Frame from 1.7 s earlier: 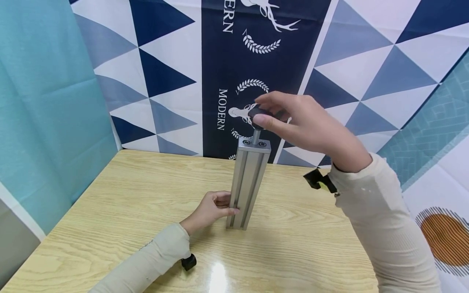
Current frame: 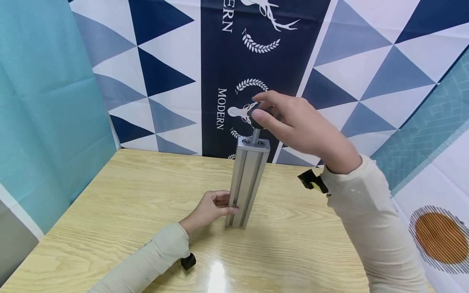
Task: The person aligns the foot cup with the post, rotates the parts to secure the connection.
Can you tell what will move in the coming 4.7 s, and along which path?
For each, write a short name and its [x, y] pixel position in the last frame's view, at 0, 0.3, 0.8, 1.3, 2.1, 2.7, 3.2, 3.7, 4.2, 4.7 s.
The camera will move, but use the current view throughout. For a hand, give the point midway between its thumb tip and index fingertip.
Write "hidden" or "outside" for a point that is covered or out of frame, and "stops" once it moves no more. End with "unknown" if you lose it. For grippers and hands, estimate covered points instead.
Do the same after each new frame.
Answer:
right hand: [260, 110] [263, 112] [267, 116] [265, 119] [263, 115] [267, 117] [267, 119] [263, 112] [262, 115] [267, 121]

